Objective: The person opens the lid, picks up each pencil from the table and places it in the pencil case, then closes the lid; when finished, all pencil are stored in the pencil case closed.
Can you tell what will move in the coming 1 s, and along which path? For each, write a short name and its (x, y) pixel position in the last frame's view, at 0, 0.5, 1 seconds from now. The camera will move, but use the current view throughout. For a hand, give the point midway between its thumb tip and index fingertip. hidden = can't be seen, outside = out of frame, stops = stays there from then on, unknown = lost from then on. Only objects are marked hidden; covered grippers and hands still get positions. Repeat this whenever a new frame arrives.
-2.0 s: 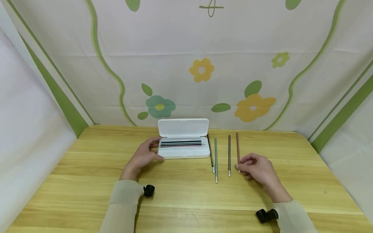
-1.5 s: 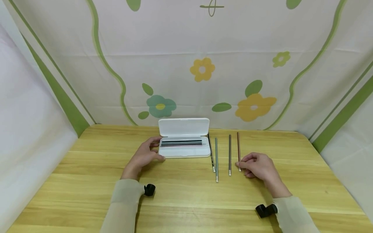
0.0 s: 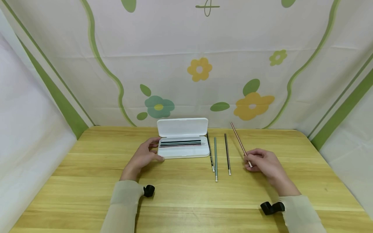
red pencil: (241, 144) (232, 136) (217, 135)
right hand: (246, 157) (243, 151) (234, 144)

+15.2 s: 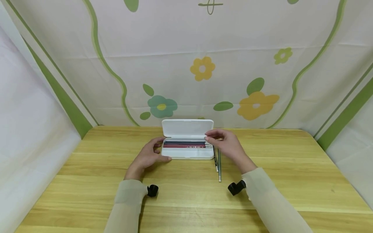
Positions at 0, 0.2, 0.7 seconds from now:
right hand: (206, 138) (212, 138) (222, 148)

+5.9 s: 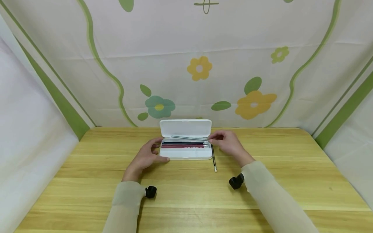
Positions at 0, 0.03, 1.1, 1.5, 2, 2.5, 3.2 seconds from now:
teal pencil: (193, 138) (192, 138) (187, 140) stops
right hand: (210, 141) (209, 141) (208, 140) (208, 140) (207, 140) (207, 139) (219, 136)

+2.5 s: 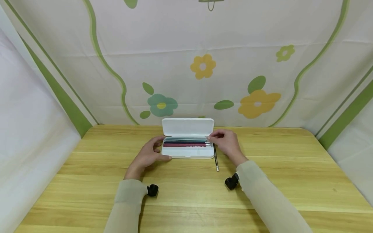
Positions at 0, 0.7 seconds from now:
right hand: (209, 138) (222, 135)

